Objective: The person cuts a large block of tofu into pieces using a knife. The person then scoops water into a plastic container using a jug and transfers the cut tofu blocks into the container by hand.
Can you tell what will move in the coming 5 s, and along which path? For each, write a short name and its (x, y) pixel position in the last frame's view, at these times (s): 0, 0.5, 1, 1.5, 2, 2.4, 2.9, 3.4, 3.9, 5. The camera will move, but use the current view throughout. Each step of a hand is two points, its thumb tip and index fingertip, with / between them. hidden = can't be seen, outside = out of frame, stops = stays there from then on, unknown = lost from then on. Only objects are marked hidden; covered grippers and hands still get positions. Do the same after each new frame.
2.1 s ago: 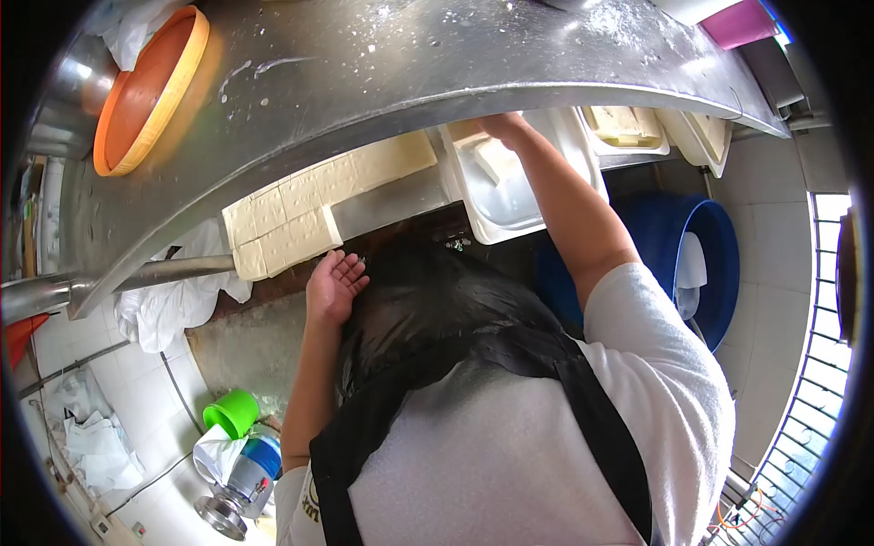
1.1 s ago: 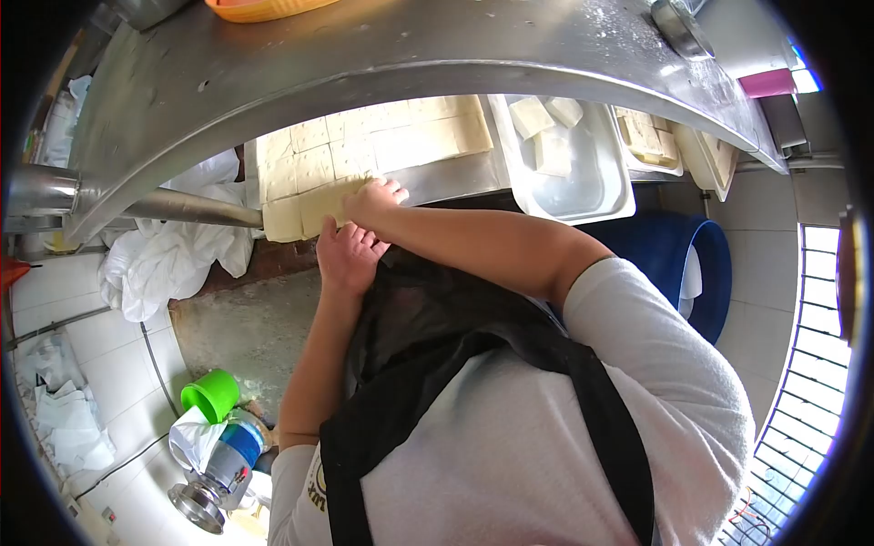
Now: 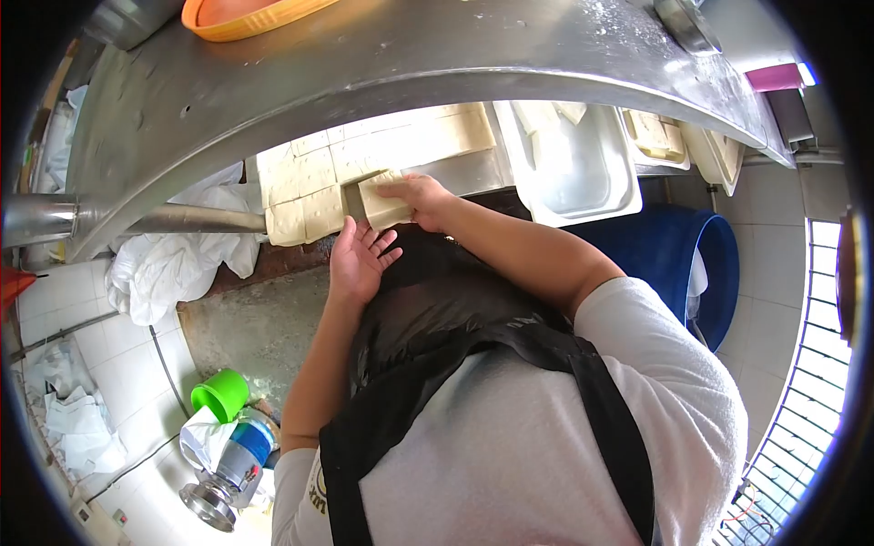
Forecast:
cream tofu block: (384, 199) (509, 151) (531, 137) stops
cream tofu block: (322, 212) (322, 212) (323, 208) (325, 206) (322, 204) (349, 218) (464, 177) (567, 176) (540, 171) (538, 173)
cream tofu corner block: (285, 222) (285, 222) (285, 222) (285, 222) (285, 222) (285, 222) (285, 222) (285, 222) (285, 222) (302, 217)
left hand: (348, 218)/(379, 216) (355, 216)/(366, 220) (313, 206)/(329, 216) (302, 209)/(314, 204) (315, 193)/(319, 192) (340, 215)/(343, 209) (429, 168)/(452, 162) (401, 210)/(407, 209) (267, 239)/(267, 249) (297, 203)/(290, 208)
right hand: (378, 188)/(376, 189) (516, 139)/(506, 129) (531, 129)/(537, 132) (539, 135)/(552, 120) (523, 149)/(532, 127) (420, 196)/(415, 177) (477, 160)/(459, 149) (580, 163)/(574, 159) (549, 161)/(555, 152) (542, 166)/(549, 153)

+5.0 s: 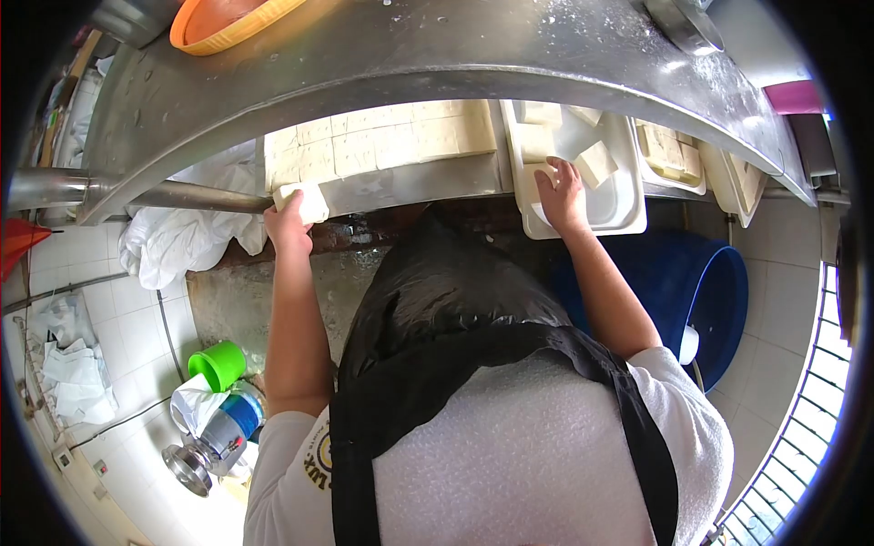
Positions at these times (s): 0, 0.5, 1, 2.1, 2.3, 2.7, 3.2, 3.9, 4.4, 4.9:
cream tofu corner block: (302, 203) (322, 206) (496, 182) (589, 182) stops
cream tofu block: (475, 135) (475, 135) (475, 135) (475, 135) (475, 135) (471, 134) (468, 143) (575, 134) (574, 139) (574, 144)
left hand: (296, 189)/(291, 193) (305, 205)/(315, 190) (486, 173)/(483, 160) (387, 203)/(391, 208) (397, 197)/(401, 202) (393, 235)/(377, 191) (388, 240)/(375, 193) (391, 240)/(377, 192) stops
right hand: (540, 175)/(550, 162) (420, 185)/(425, 159) (504, 174)/(505, 154) (573, 158)/(583, 147) (483, 140)/(497, 123) (458, 125)/(486, 122) (448, 135)/(471, 126) (569, 114)/(577, 107) (524, 116)/(537, 110) (405, 147)/(442, 134)

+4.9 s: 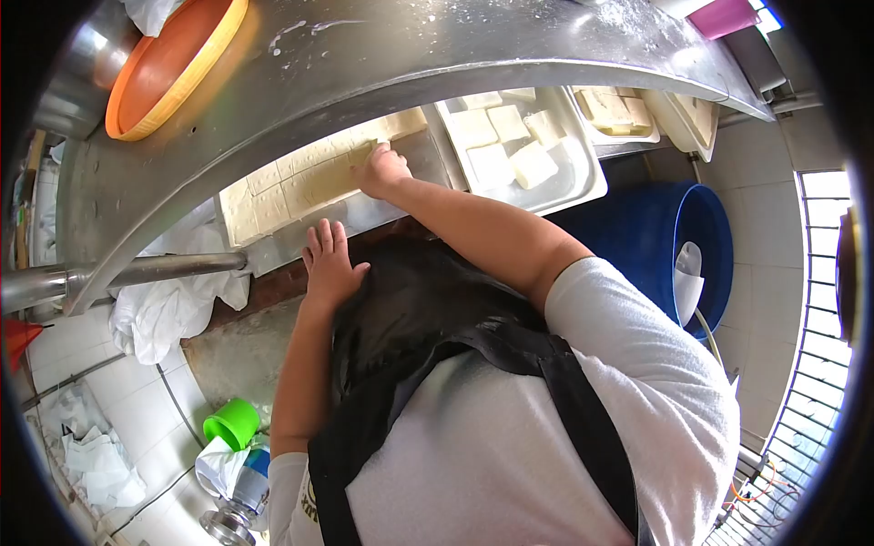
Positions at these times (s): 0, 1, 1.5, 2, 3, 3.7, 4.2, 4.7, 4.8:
cream tofu block: (369, 165) (414, 143) hidden hidden hidden hidden hidden hidden hidden
cream tofu block: (337, 179) (337, 179) (337, 179) (337, 179) (337, 179) (387, 164) (554, 130) (536, 142) (539, 143)
left hand: (365, 266)/(334, 224) (365, 267)/(337, 222) (369, 265)/(337, 221) (373, 261)/(336, 221) (308, 199)/(338, 206) (308, 205)/(330, 211) (328, 216)/(342, 221) stops
right hand: (351, 173)/(385, 152) (413, 127)/(412, 123) (502, 49)/(499, 46) (485, 67)/(488, 59) (325, 172)/(344, 163) (381, 145)/(372, 146) (543, 66)/(536, 60) (518, 96)/(529, 86) (521, 95)/(526, 86)

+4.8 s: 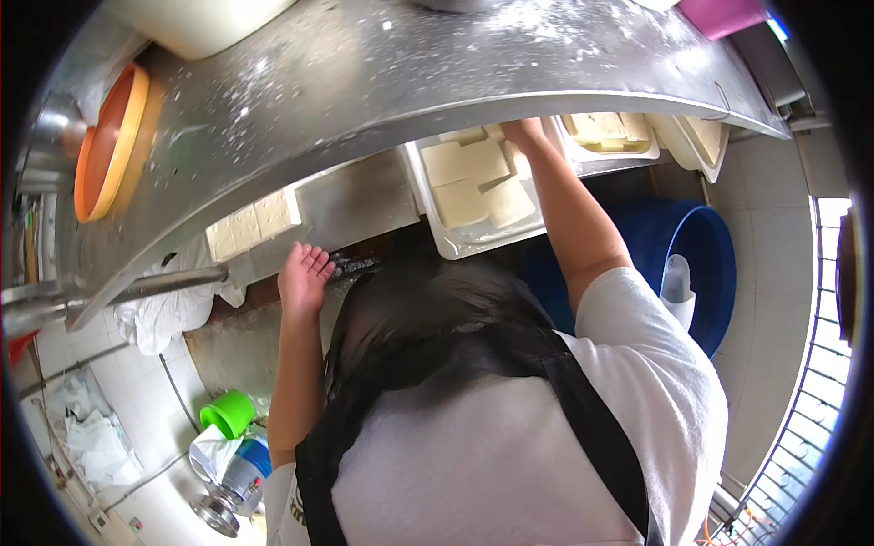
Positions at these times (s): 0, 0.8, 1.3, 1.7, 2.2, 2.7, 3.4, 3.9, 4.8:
cream tofu block: (277, 212) (275, 213) (276, 211) (268, 221) (305, 225) (466, 168) (515, 196) (499, 204) (499, 204)
left hand: (295, 243)/(310, 246) (257, 269)/(274, 269) (246, 257)/(266, 255) (245, 242)/(270, 239) (281, 235)/(297, 237) (329, 229)/(342, 223) (337, 241)/(349, 238) (318, 243)/(330, 243) (222, 203)/(237, 190)
right hand: (500, 108)/(507, 97) (263, 221)/(295, 191) (265, 196)/(288, 195) (257, 224)/(273, 211) (297, 220)/(295, 214) (470, 155)/(465, 143) (537, 178)/(545, 169) (475, 159)/(480, 163) (377, 227)/(379, 218)

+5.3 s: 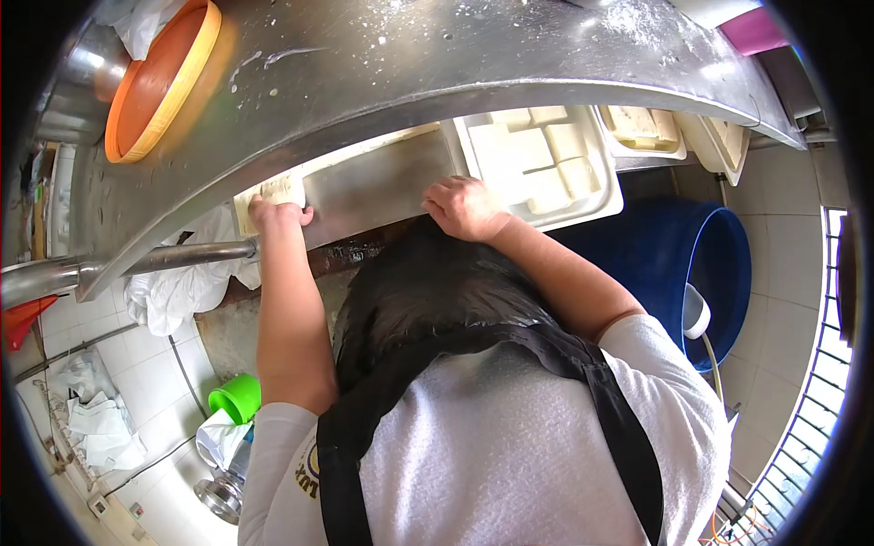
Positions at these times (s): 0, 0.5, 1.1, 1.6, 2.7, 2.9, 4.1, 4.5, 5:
cream tofu block: (283, 195) (295, 198) (419, 173) (502, 133) hidden hidden hidden hidden hidden
left hand: (262, 193)/(275, 174) (289, 192)/(293, 193) (367, 166)/(393, 161) (362, 196)/(376, 191) (319, 245)/(332, 237) (312, 252)/(325, 244) (359, 228)/(371, 222) (368, 232)/(378, 224) (364, 234)/(375, 227)
right hand: (431, 204)/(435, 199) (427, 209)/(432, 202) (427, 157)/(421, 146) (480, 92)/(492, 78) (398, 97)/(399, 76) (396, 99)/(400, 76) (526, 46)/(527, 45) (504, 69)/(508, 62) (418, 83)/(413, 63)

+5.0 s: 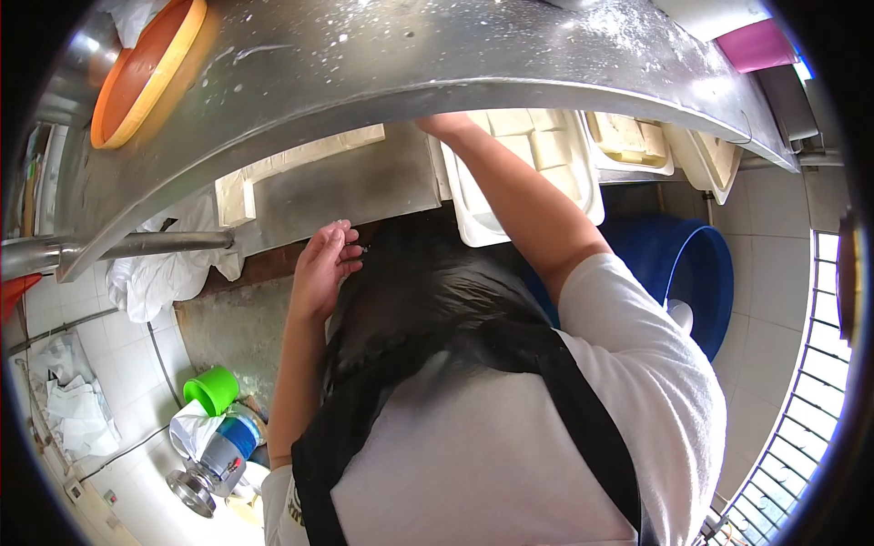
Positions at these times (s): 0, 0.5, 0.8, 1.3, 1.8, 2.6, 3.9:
left hand: (337, 232)/(349, 225) (298, 266)/(310, 258) (287, 276)/(297, 268) (304, 260)/(314, 252) (343, 240)/(354, 233) (333, 249)/(343, 242) (304, 249)/(317, 244)
right hand: (402, 83)/(399, 64) (396, 66)/(398, 55) stops

